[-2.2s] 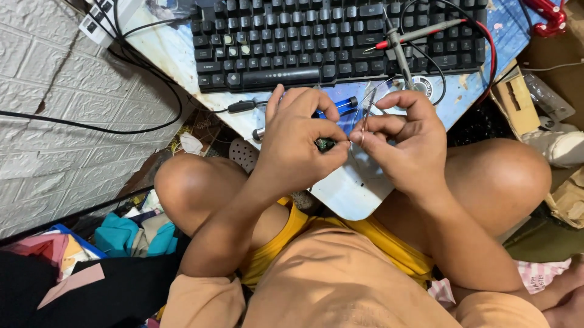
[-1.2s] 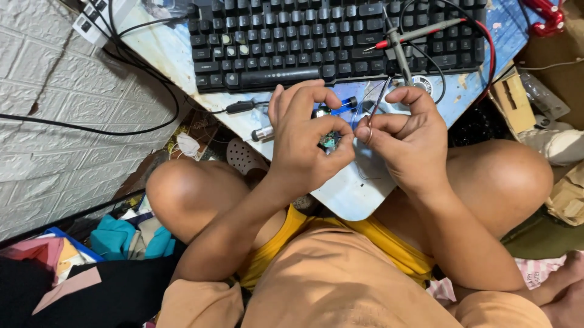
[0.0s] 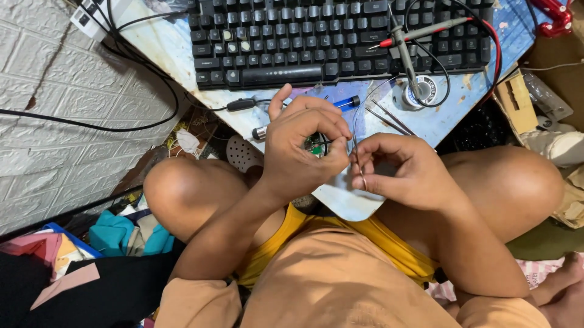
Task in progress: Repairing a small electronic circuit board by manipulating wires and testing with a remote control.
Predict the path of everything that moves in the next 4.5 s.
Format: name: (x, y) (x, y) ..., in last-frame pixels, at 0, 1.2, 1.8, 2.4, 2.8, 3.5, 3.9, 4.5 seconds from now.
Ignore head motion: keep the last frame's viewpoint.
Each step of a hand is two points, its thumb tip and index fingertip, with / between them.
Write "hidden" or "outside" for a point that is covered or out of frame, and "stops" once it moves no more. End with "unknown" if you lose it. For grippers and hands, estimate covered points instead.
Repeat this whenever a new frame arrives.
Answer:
small green circuit board with wires: (316, 145) (317, 142) (321, 142) (327, 145) (329, 142) (326, 139) (327, 140) (333, 143)
small metal scissors: (360, 167) (358, 164) (361, 164) (366, 167) (376, 162) (369, 160) (367, 162) (369, 165)
left hand: (341, 138)/(334, 149) (342, 136)/(324, 131) (345, 137)/(327, 129) (354, 142)/(340, 136) (358, 140)/(339, 134) (356, 133)/(336, 125) (358, 134)/(340, 125) (359, 138)/(356, 137)
right hand: (354, 184)/(356, 162) (350, 181)/(354, 163) (353, 181)/(357, 164) (355, 183)/(369, 179) (364, 180)/(373, 161) (360, 174)/(370, 164) (357, 178)/(370, 170) (359, 180)/(366, 169)

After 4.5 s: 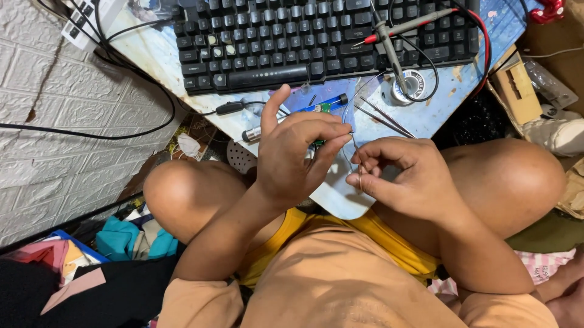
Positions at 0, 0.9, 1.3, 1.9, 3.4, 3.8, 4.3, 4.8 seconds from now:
small green circuit board with wires: (318, 142) (318, 145) (322, 152) (325, 153) (324, 159) stops
left hand: (344, 136)/(342, 136) (341, 135)/(339, 144) (342, 139)/(340, 147) (344, 137)/(342, 143) (349, 145)/(348, 153) (346, 142)/(343, 149) stops
right hand: (349, 178)/(357, 167) (345, 171)/(355, 161) (348, 168)/(358, 158) (350, 167)/(359, 155) (367, 201)/(366, 189) (357, 194)/(364, 185) (352, 176)/(355, 161) (355, 164)/(360, 146)

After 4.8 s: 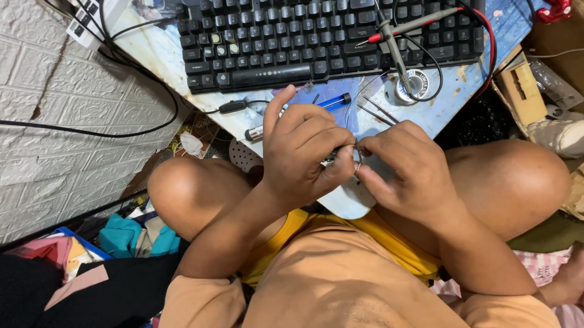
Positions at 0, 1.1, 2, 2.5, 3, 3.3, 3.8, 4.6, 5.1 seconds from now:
small metal scissors: (359, 159) (364, 160) (364, 159) (364, 165) (363, 159) (364, 157) (363, 166) (387, 156) (367, 166)
left hand: (346, 142)/(347, 147) (353, 147)/(353, 152) (351, 143)/(352, 145) (354, 143)/(354, 147) (351, 147)/(354, 149) (350, 147)/(354, 150) (350, 144)/(350, 152) (356, 145)/(356, 157) (348, 132)/(349, 139)
right hand: (358, 163)/(363, 146) (358, 169)/(365, 155) (357, 171)/(362, 160) (351, 180)/(362, 167) (361, 159)/(366, 144) (360, 158)/(365, 147) (351, 177)/(359, 165) (373, 184)/(374, 172) (353, 189)/(366, 183)

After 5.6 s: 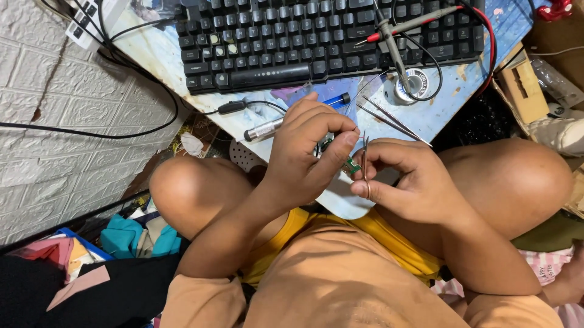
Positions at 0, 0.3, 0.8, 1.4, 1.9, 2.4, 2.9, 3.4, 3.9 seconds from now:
small green circuit board with wires: (339, 156) (340, 156) (339, 156) (329, 150) (329, 155) (327, 153) (328, 156) (334, 163) (333, 165)
small metal scissors: (365, 165) (365, 164) (365, 162) (364, 162) (364, 156) (366, 155) stops
left hand: (351, 133)/(351, 138) (351, 134)/(351, 139) (351, 135)/(352, 139) (360, 141)/(357, 139) (357, 141)/(358, 147) (353, 144)/(354, 149) (356, 146)/(358, 150) (354, 146)/(352, 152) (355, 147)/(352, 156)
right hand: (350, 185)/(368, 180) (351, 183)/(369, 178) (351, 181)/(362, 173) (349, 175)/(358, 166) (360, 158)/(366, 141) (360, 156)/(369, 145) (363, 148)/(372, 137) (365, 146)/(372, 140) (365, 147)/(369, 136)

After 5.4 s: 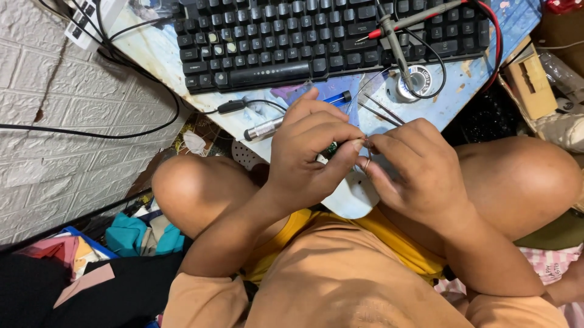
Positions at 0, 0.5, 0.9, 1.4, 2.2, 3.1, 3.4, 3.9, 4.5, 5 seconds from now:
small green circuit board with wires: (329, 149) (332, 158) (326, 155) (325, 159) (316, 145) (324, 134) (321, 139) (312, 136) (317, 138) (314, 143)
small metal scissors: (369, 153) (368, 155) (418, 132) (367, 145) hidden (352, 140) stops
left hand: (359, 142)/(361, 145) (355, 140)/(358, 141) (350, 139)/(350, 140) (345, 137)/(347, 140) (333, 123)/(338, 130) (350, 140)/(343, 85) (347, 140)/(352, 121) (333, 130)/(339, 128) (336, 131)/(339, 133) (335, 134)/(337, 139)
right hand: (362, 159)/(369, 140) (360, 164)/(365, 153) (396, 140)/(403, 143) (363, 156)/(375, 145) (398, 135)/(397, 139) (361, 121)/(361, 130) (362, 122)/(365, 134) (364, 132)/(356, 119) (350, 129)/(356, 131) (352, 131)/(357, 135)

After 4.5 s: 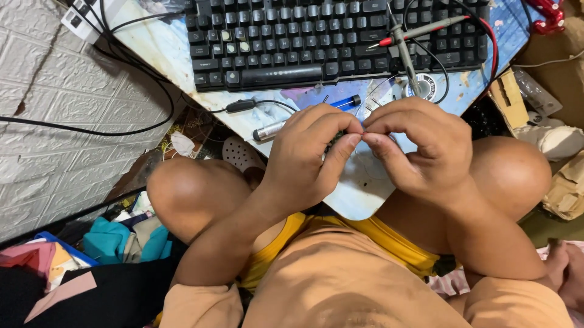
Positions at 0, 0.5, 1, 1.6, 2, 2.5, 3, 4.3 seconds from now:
left hand: (355, 133)/(355, 136) (353, 136)/(354, 141) (350, 133)/(352, 138) (347, 127)/(350, 133) (350, 129)/(350, 136) (354, 130)/(355, 137) (354, 142)/(356, 148) (354, 137)/(355, 143)
right hand: (367, 132)/(371, 135) (369, 134)/(372, 138) (366, 137)/(369, 137) (387, 124)/(388, 132) (364, 132)/(369, 135) (362, 138)/(366, 143) (380, 135)/(371, 139) (367, 144)/(370, 143)

